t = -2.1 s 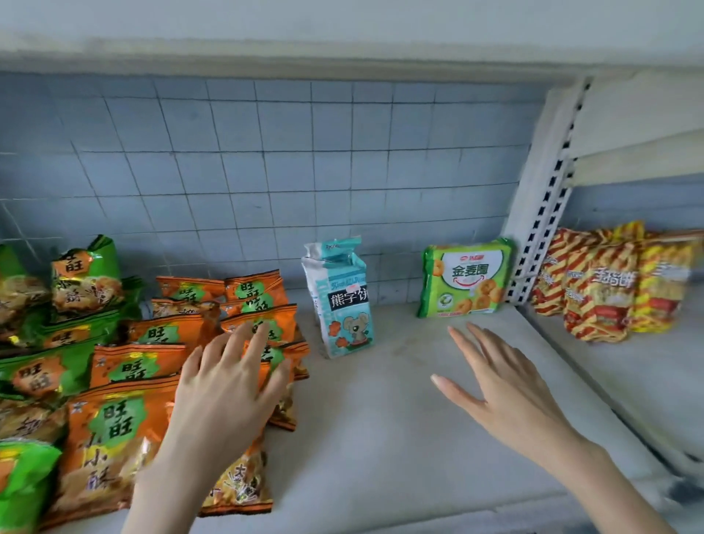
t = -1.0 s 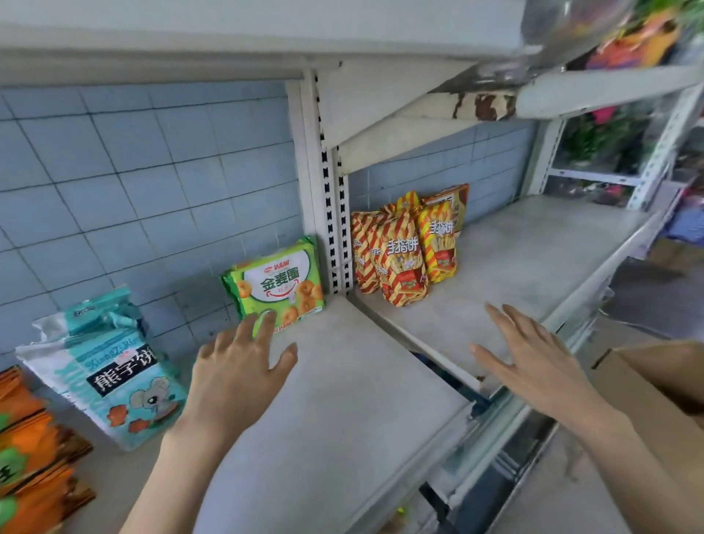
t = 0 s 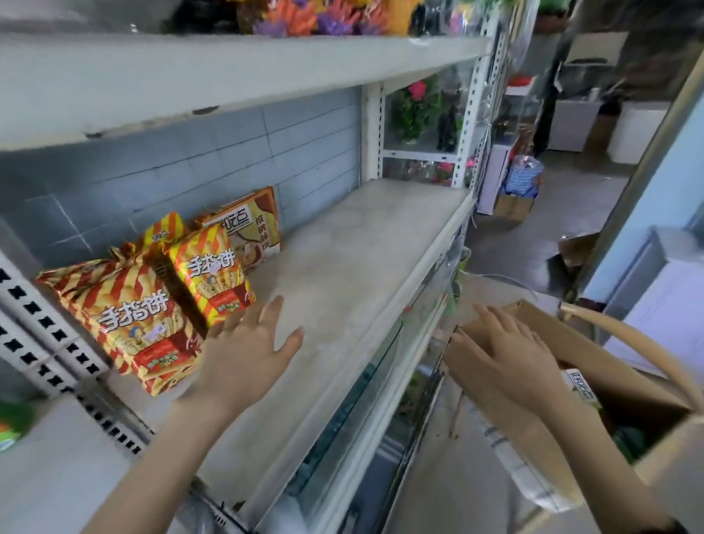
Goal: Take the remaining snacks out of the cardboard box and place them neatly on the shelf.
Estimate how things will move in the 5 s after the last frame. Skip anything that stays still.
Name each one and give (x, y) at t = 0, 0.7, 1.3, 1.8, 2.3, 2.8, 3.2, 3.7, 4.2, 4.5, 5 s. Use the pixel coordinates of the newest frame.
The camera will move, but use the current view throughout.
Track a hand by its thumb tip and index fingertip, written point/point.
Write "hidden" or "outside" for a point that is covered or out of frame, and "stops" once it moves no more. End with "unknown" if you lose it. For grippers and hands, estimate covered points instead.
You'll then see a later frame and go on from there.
orange Want Want snack bag: hidden hidden (503, 395) (503, 395) (503, 395) (503, 395) (508, 394) (508, 400) (498, 382) (497, 365) (504, 339)
orange Want Want snack bag: hidden hidden (522, 412) (522, 412) (522, 412) (522, 412) (520, 410) (518, 411) (521, 403) (519, 395) (522, 362)
left hand: (302, 324)/(278, 292) (428, 276)/(411, 249) (532, 263)/(510, 244) (532, 283)/(518, 273) (531, 329)/(527, 321) (515, 377)/(518, 378) (504, 394)/(518, 392) (501, 394)/(516, 391) (489, 374)/(510, 370) (492, 358)/(505, 354) (496, 329)/(511, 328)
right hand: (457, 333)/(472, 298) (569, 319)/(589, 300) (623, 301)/(635, 286) (619, 324)/(637, 321) (565, 355)/(573, 355) (521, 394)/(524, 392) (520, 413)/(511, 403) (521, 417)/(514, 404) (526, 409)/(517, 392) (524, 404)/(515, 381) (524, 364)/(526, 355)

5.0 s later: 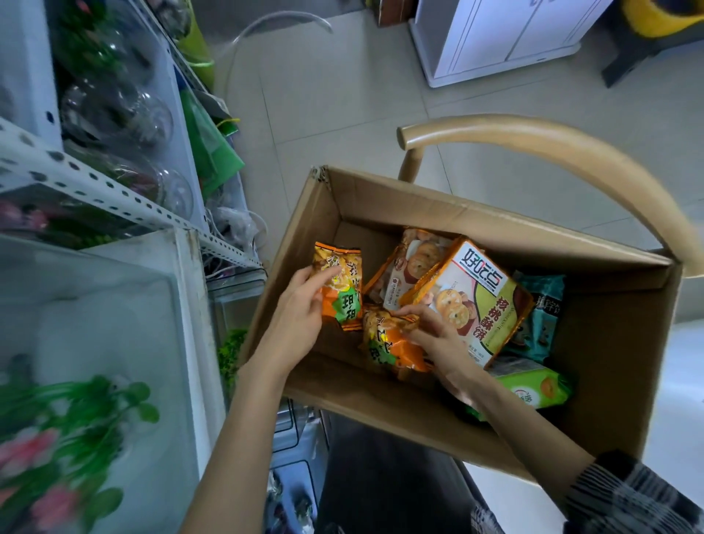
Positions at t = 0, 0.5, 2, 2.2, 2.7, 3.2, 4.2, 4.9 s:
orange Want Want snack bag: (339, 285) (299, 289) hidden hidden hidden hidden hidden hidden
orange Want Want snack bag: (394, 339) (383, 318) hidden hidden hidden hidden hidden hidden
left hand: (315, 291)/(341, 263) (298, 291)/(298, 256) unknown
right hand: (399, 332)/(394, 313) (376, 327)/(393, 282) unknown

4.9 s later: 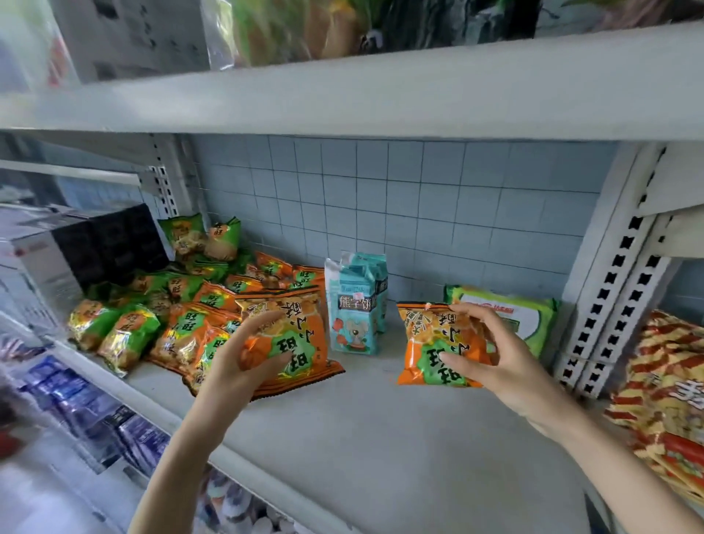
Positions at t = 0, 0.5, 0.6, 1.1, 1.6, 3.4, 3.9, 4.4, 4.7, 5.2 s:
orange Want Want snack bag: (287, 341) (173, 279) (164, 275) (138, 310) (144, 331) (180, 348) (189, 347) (189, 347) hidden hidden
orange Want Want snack bag: (442, 345) (357, 316) (343, 318) (294, 341) (260, 366) (267, 385) (248, 397) (248, 397) hidden hidden
left hand: (292, 358)/(287, 313) (176, 290)/(184, 260) (168, 287)/(177, 256) (142, 324)/(148, 294) (147, 346)/(158, 320) (157, 392)/(208, 326) unknown
right hand: (442, 358)/(447, 306) (317, 321)/(328, 285) (294, 323)/(307, 288) (239, 340)/(255, 306) (194, 361)/(214, 321) (200, 386)/(232, 338) (192, 380)/(233, 356) (416, 400)/(470, 366) (518, 476)/(592, 447) outside

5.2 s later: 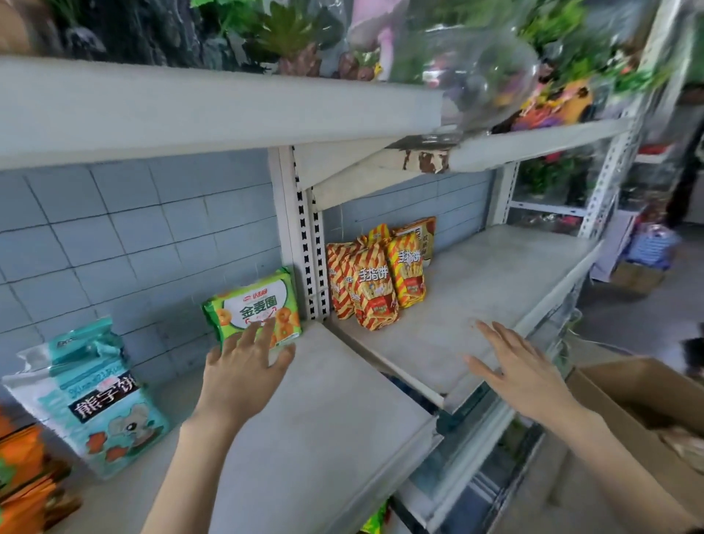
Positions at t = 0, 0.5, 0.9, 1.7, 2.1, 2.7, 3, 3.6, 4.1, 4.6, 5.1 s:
walnut biscuit pack: hidden outside outside outside outside outside outside outside (703, 457) (691, 415) (678, 411)
left hand: (290, 340)/(271, 308) (410, 322)/(387, 299) (515, 311)/(488, 289) (642, 298)/(626, 281) (656, 316)/(638, 305) (668, 351)/(650, 344) (663, 394)/(647, 387) (693, 446)/(694, 433) (695, 438)/(698, 430) (689, 396)/(688, 386) (663, 391)/(667, 386)
right hand: (465, 354)/(475, 318) (573, 342)/(581, 317) (674, 340)/(681, 320) outside outside outside outside outside outside outside (689, 423)/outside

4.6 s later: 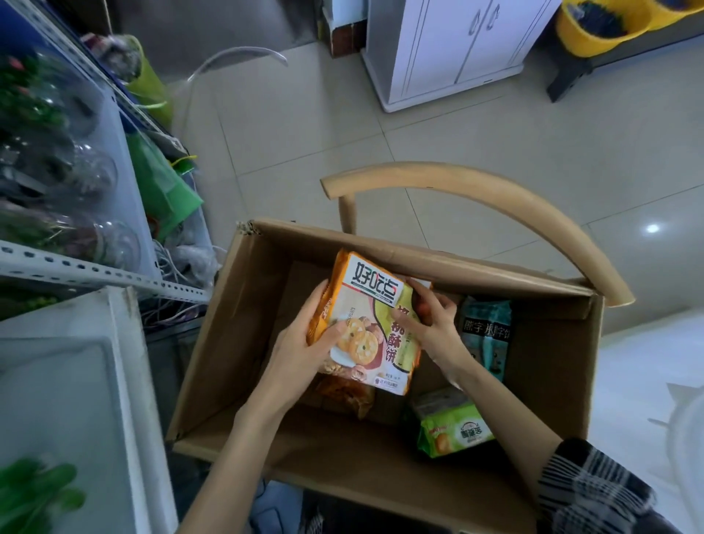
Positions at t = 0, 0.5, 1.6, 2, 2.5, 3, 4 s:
walnut biscuit pack: (366, 323) (352, 339) (285, 339) (289, 341) (300, 342) (287, 364) hidden
walnut biscuit pack: (418, 288) (418, 288) (374, 314) (373, 313) (358, 312) (371, 337) hidden
left hand: (350, 323)/(333, 279) (316, 352)/(311, 310) (264, 355)/(259, 323) (271, 356)/(265, 327) (277, 353)/(274, 324) (266, 381)/(259, 349) unknown
right hand: (392, 310)/(408, 278) (371, 330)/(383, 288) (394, 327)/(423, 293) (382, 358)/(417, 312) (375, 349)/(390, 302) (398, 363)/(395, 330) (382, 365)/(333, 396)

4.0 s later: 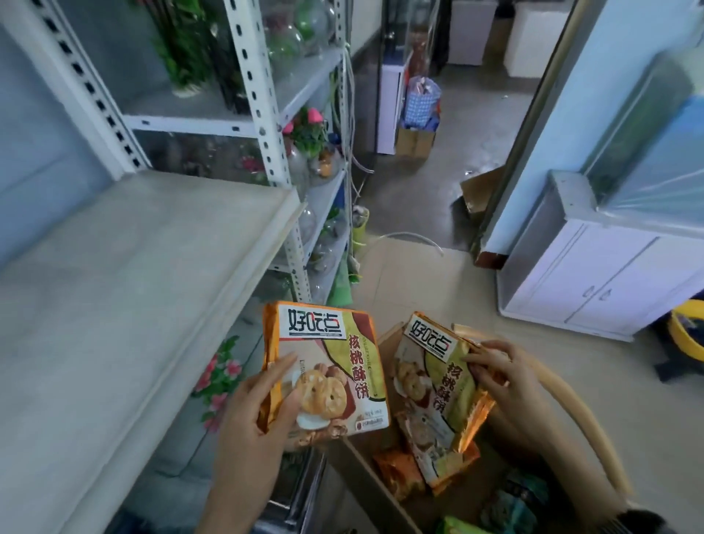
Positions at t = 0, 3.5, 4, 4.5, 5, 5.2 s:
walnut biscuit pack: (326, 372) hidden hidden hidden outside outside

